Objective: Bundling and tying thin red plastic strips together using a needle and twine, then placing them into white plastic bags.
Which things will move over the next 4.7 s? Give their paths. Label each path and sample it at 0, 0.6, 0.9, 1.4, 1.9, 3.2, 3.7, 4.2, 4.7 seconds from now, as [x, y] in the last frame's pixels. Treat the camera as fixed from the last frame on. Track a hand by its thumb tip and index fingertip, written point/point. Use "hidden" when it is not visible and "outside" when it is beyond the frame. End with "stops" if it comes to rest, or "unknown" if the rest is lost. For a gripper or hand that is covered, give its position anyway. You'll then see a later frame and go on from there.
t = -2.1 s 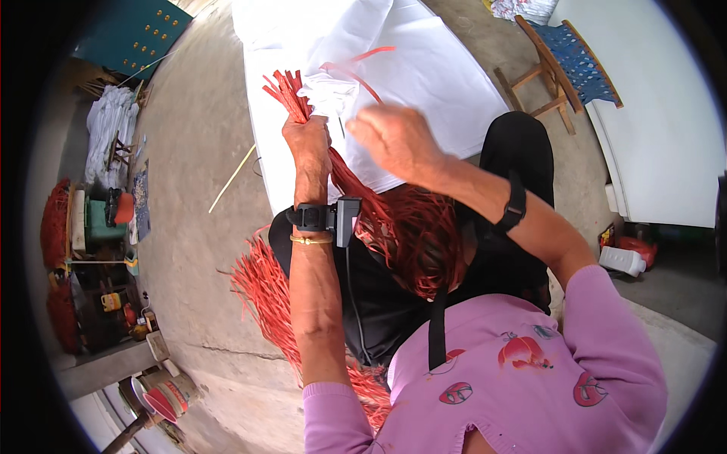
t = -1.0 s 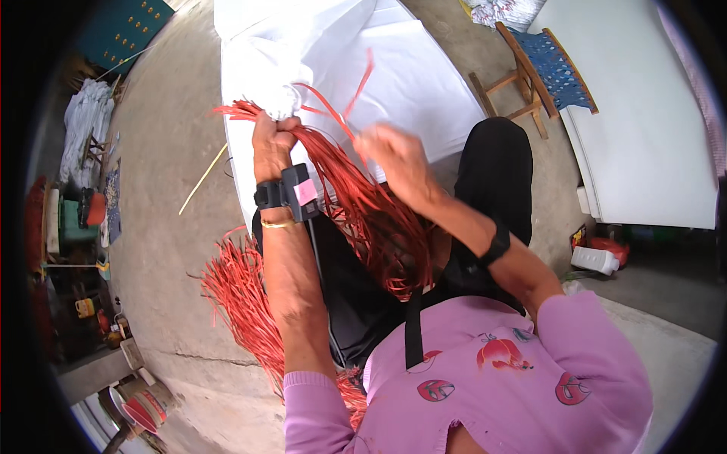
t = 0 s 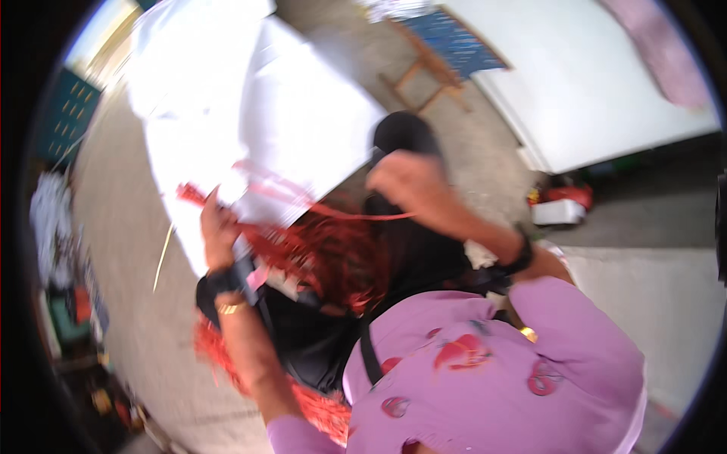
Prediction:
bundle of red plastic strips: [301, 247] [241, 235] [302, 292] [290, 291] [294, 276] [302, 281] [306, 282] [314, 266] [343, 269]
long metal needle: hidden [361, 218] [327, 233] [281, 255] hidden [280, 220] [290, 226] [299, 231] [328, 165]
white plastic bag: [210, 96] [170, 17] hidden hidden hidden hidden hidden hidden hidden
single red plastic strip: [335, 212] [194, 31] hidden hidden hidden hidden hidden hidden hidden
single red plastic strip: hidden hidden hidden [273, 242] [288, 209] [278, 226] [280, 220] [251, 231] [337, 240]
left hand: [217, 188]/[222, 189] [129, 197]/[136, 177] [269, 253]/[288, 252] [231, 235]/[246, 232] [232, 232]/[247, 229] [280, 231]/[288, 230] [284, 227]/[293, 228] [252, 235]/[261, 230] [297, 226]/[305, 222]
right hand: [387, 195]/[389, 194] [369, 239]/[371, 252] [357, 232]/[360, 244] [296, 282]/[299, 271] [311, 233]/[317, 238] [293, 219]/[303, 222] [294, 230]/[307, 230] [326, 191]/[317, 205] [329, 208]/[325, 226]

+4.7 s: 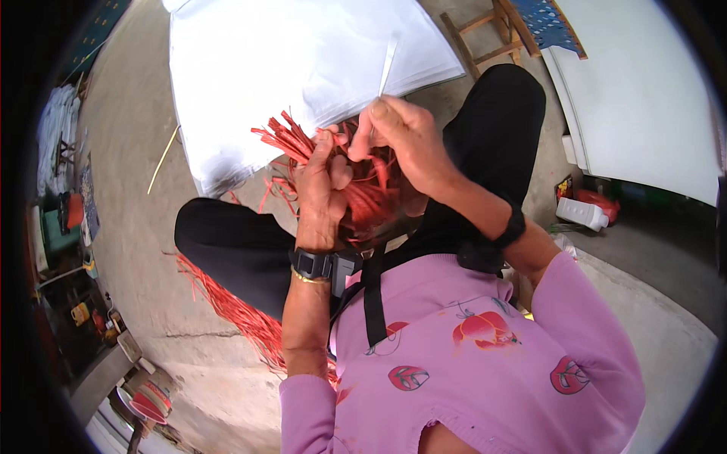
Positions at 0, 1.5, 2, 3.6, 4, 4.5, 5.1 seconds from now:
bundle of red plastic strips: [363, 193] [368, 145] [372, 128] [332, 167] [276, 156] [319, 173] [304, 178]
long metal needle: [387, 66] outside [312, 20] [289, 55] [266, 67] [258, 71] [249, 76]
white plastic bag: [301, 62] outside outside [256, 31] [243, 37] [245, 43] [245, 46]
single red plastic strip: [369, 157] [415, 106] hidden [371, 109] [340, 106] [341, 121] [327, 105]
left hand: [323, 132]/[334, 130] [355, 25]/[349, 16] [306, 35]/[316, 49] [252, 97]/[249, 89] [302, 77]/[299, 65] [263, 96]/[260, 92] [235, 117]/[215, 118]
right hand: [375, 115]/[362, 136] [414, 15]/[417, 6] [344, 46]/[344, 32] [320, 45]/[355, 57] [290, 63]/[316, 69] [288, 75]/[309, 68] [272, 70]/[317, 67]

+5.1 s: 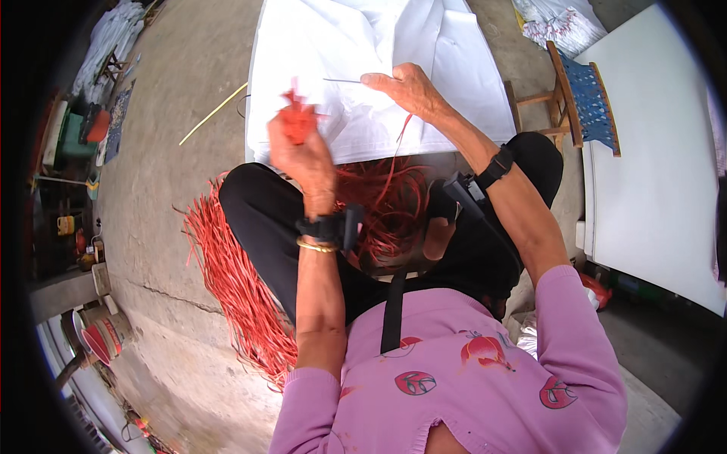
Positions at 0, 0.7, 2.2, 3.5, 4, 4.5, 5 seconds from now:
bundle of red plastic strips: [363, 193] [325, 162] [389, 186] [393, 187] [388, 187] stops
long metal needle: [343, 81] [337, 82] hidden hidden [332, 68] [341, 85] [350, 100]
white plastic bag: [346, 51] [340, 44] [362, 43] [350, 49] [348, 49] [354, 49] [349, 60]
single red plastic strip: [401, 136] [399, 129] [407, 132] [396, 119] [409, 110] [409, 122] [423, 144]
left hand: [321, 113]/[301, 105] [371, 98]/[371, 86] [357, 86]/[356, 86] [361, 113]/[356, 110] [363, 103]/[343, 100] [348, 97]/[342, 93] [337, 110]/[334, 105]
right hand: [366, 85]/[404, 99] [363, 78]/[388, 98] [362, 86]/[354, 87] [351, 68]/[387, 78] [354, 58]/[399, 69] [365, 67]/[399, 78] [374, 86]/[402, 88]

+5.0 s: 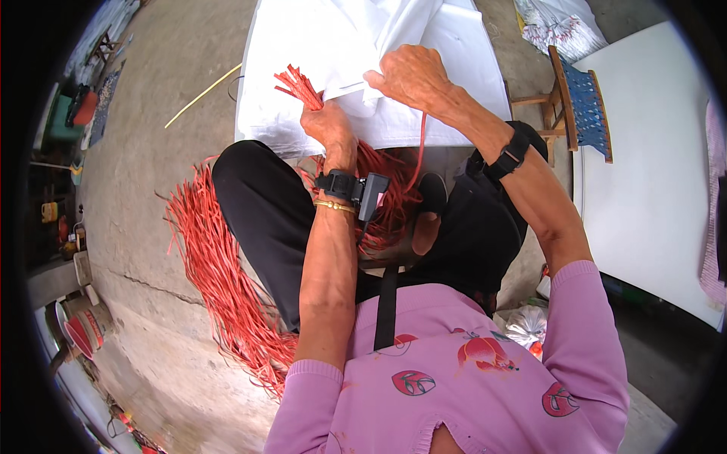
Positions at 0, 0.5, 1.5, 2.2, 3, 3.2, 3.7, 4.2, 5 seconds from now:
bundle of red plastic strips: [381, 176] [384, 172] [388, 164] [396, 168] [375, 155] [377, 165] [391, 156] [392, 157] [355, 142]
long metal needle: [350, 86] hidden hidden hidden [381, 35] [376, 21] [365, 53] [374, 75] [361, 42]
white plastic bag: [352, 45] [359, 44] [362, 19] [359, 18] [385, 16] [373, 13] [364, 22] [359, 28] outside
single red plastic strip: [423, 136] [422, 136] [423, 98] [424, 96] [427, 105] [419, 103] [430, 104] [438, 127] [389, 44]
left hand: [334, 96]/[330, 90] [347, 85]/[340, 77] [355, 88]/[357, 90] [376, 97]/[373, 95] [375, 57]/[370, 55] [357, 47]/[342, 43] [359, 86]/[355, 84] [352, 87]/[345, 79] [354, 38]/[339, 46]
right hand: [377, 73]/[405, 78] [380, 83]/[401, 80] [385, 37]/[406, 52] [388, 22]/[403, 37] [395, 33]/[394, 45] [400, 28]/[395, 37] [388, 49]/[407, 68] [395, 71]/[430, 73] [392, 53]/[385, 62]

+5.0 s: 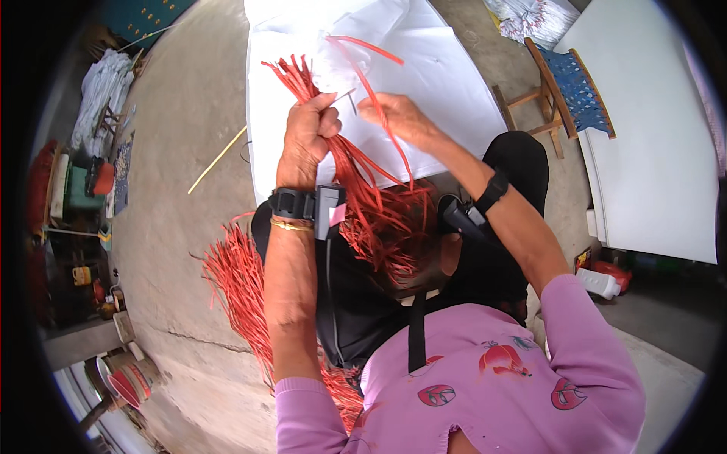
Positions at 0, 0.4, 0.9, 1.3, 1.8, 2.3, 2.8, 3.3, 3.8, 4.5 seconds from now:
bundle of red plastic strips: [361, 187] [360, 180] [348, 174] [363, 187] [354, 196] [348, 191] [325, 198] [349, 209] [367, 205] [355, 198]
long metal needle: [344, 95] [372, 115] [386, 185] hidden hidden hidden hidden [374, 156] [392, 116] [365, 104]
white plastic bag: [335, 40] [344, 32] [319, 47] [330, 54] [336, 57] [328, 49] hidden hidden hidden hidden
single red plastic strip: [369, 91] [365, 73] [338, 138] [387, 75] [448, 149] [393, 165] hidden hidden hidden hidden
single red plastic strip: hidden hidden hidden hidden hidden hidden hidden [352, 168] [424, 184] [356, 114]
left hand: [337, 92]/[326, 104] [326, 75]/[329, 84] [279, 83]/[279, 82] [321, 94]/[325, 95] [316, 98]/[320, 101] [332, 113]/[338, 118] [270, 113]/[282, 111] [296, 110]/[311, 111] [349, 122]/[365, 126] [358, 113]/[371, 119]
right hand: [375, 97]/[372, 107] [392, 140]/[395, 139] [396, 186]/[395, 195] [396, 110]/[403, 138] [624, 241]/[621, 249] [360, 86]/[375, 102] [349, 75]/[347, 84] [377, 170]/[385, 182] [392, 138]/[397, 151] [383, 114]/[379, 120]

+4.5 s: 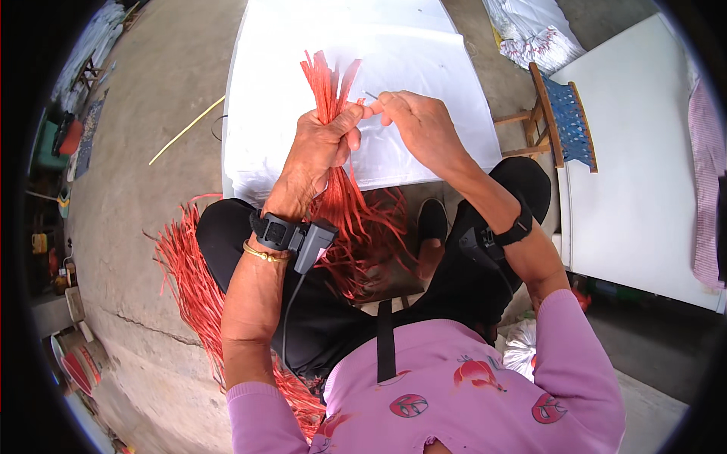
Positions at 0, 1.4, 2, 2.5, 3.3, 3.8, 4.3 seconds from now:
bundle of red plastic strips: [341, 199] [337, 199] [347, 198] [378, 211] [391, 230] [402, 225] [419, 218]
long metal needle: [373, 96] [370, 112] [371, 111] [421, 126] [447, 132] [456, 102] [471, 76]
white plastic bag: [369, 79] [369, 79] [369, 79] [369, 79] [401, 107] [417, 73] [453, 35]
single red plastic strip: [359, 104] [356, 170] [367, 168] [425, 165] [484, 204] [483, 192] [495, 214]
left hand: [362, 105]/[373, 114] [368, 111]/[374, 119] [354, 106]/[362, 110] [367, 113]/[376, 116] [422, 162]/[417, 148] [424, 132]/[414, 125] [438, 94]/[433, 94]
right hand: [391, 111]/[384, 117] [387, 122]/[389, 123] [384, 111]/[392, 110] [440, 91]/[414, 111] [473, 140]/[479, 139] [475, 127]/[484, 124] [486, 106]/[494, 93]

